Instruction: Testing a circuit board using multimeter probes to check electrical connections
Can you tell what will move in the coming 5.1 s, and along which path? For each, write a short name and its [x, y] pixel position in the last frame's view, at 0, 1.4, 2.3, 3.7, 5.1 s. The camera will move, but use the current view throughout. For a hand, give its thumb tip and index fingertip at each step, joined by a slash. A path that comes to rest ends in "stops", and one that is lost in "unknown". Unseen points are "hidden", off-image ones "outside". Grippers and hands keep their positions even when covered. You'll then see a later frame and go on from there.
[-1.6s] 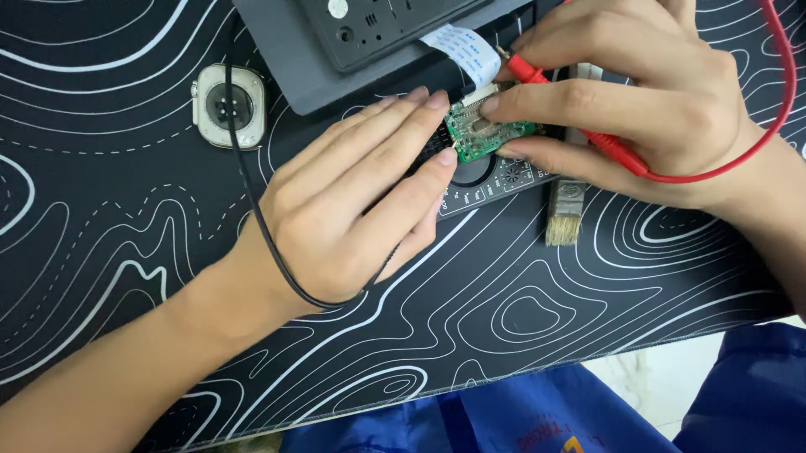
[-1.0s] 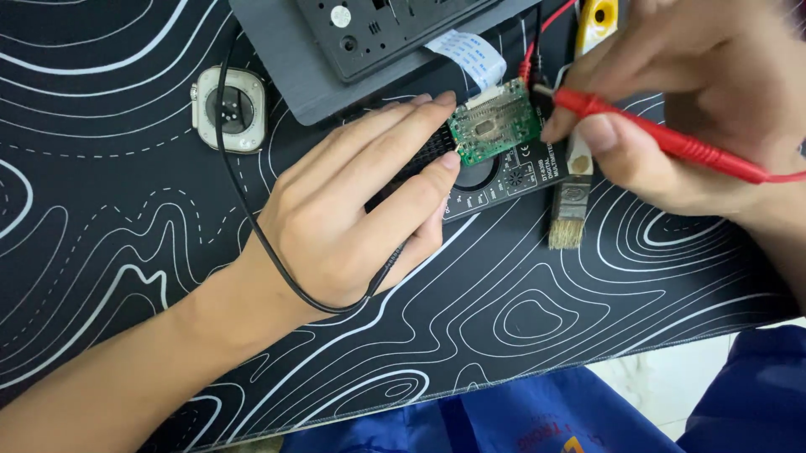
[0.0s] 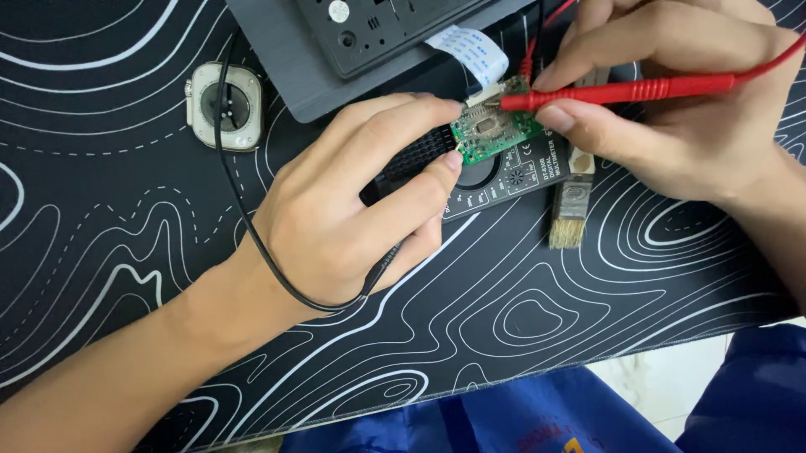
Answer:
red multimeter probe: [615, 93] [624, 97] [617, 110] [619, 110] [602, 117]
black multimeter probe: [388, 257] [389, 245] [394, 230] [391, 234] [392, 238]
left hand: [426, 164]/[444, 161] [426, 169]/[447, 161] [444, 175]/[450, 157] [441, 168]/[448, 163] [434, 167]/[449, 161]
right hand: [541, 98]/[550, 72] [547, 107]/[565, 93] [532, 123]/[550, 100] [535, 116]/[559, 101] [520, 129]/[540, 108]

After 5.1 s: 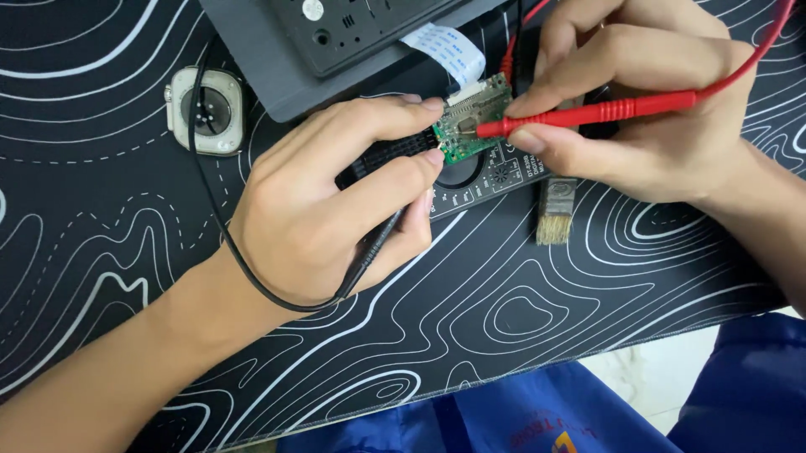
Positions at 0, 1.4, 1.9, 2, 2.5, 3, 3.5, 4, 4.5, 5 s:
red multimeter probe: [584, 115] [587, 89] [593, 84] [597, 82] [580, 92] [581, 91] [578, 91] [588, 81] [600, 105] [592, 137]
right hand: [504, 128]/[524, 107] [516, 90]/[531, 87] [527, 85]/[535, 77] [529, 83]/[537, 76] [513, 104]/[519, 80] [510, 94]/[525, 78] [508, 95]/[518, 76] [522, 85]/[532, 63] [529, 111]/[538, 92] [520, 142]/[526, 118]

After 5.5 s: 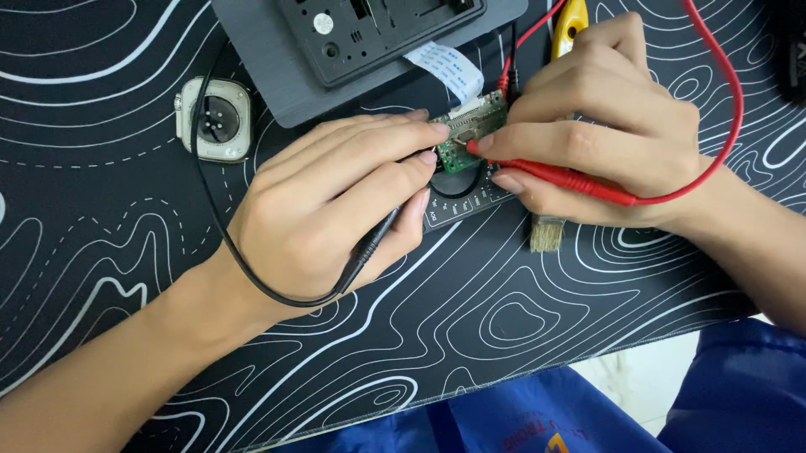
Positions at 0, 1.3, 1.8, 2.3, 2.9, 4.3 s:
red multimeter probe: [549, 174] [556, 164] [560, 158] [582, 131] [572, 126] [569, 130]
black multimeter probe: [375, 237] [369, 215] [366, 208] [370, 203] stops
right hand: [493, 175]/[483, 150] [498, 162]/[488, 136] [505, 156]/[493, 131] [521, 129]/[514, 120] [509, 124]/[504, 109] [503, 134]/[496, 116]

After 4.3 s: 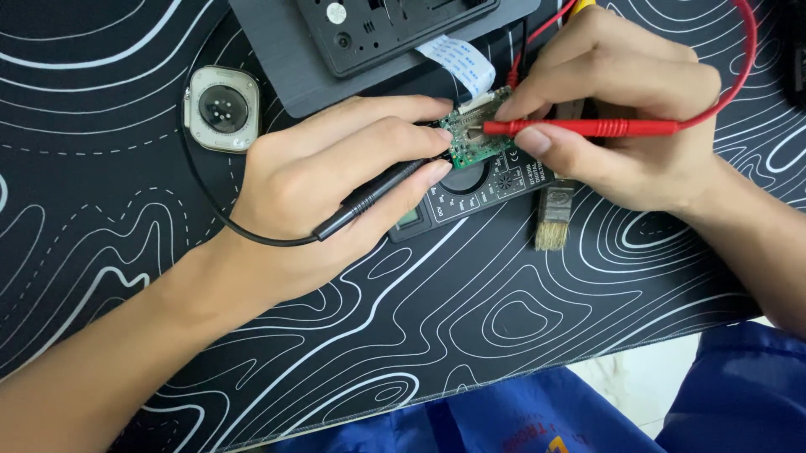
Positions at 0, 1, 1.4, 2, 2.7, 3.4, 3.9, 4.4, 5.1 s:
red multimeter probe: [578, 128] [580, 126] [583, 122] [573, 126] [585, 120] [575, 121] [574, 121] [574, 120] [602, 121]
right hand: [513, 131]/[506, 113] [515, 129]/[508, 114] [517, 122]/[511, 110] [506, 132]/[501, 107] [522, 116]/[515, 105] [510, 127]/[503, 105] [513, 128]/[504, 107] [512, 121]/[503, 104] [528, 123]/[524, 117]

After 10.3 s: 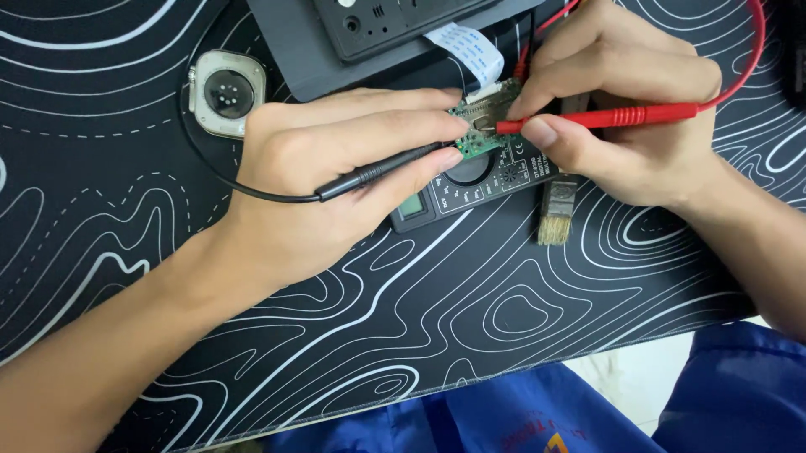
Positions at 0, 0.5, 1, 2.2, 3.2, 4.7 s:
red multimeter probe: [594, 120] [595, 117] [604, 115] [597, 106] [612, 99] [614, 95]
right hand: [523, 121]/[517, 112] [524, 117]/[518, 112] [529, 113]/[526, 111] [522, 104]/[516, 97] [540, 90]/[538, 89] [536, 92]/[536, 91]

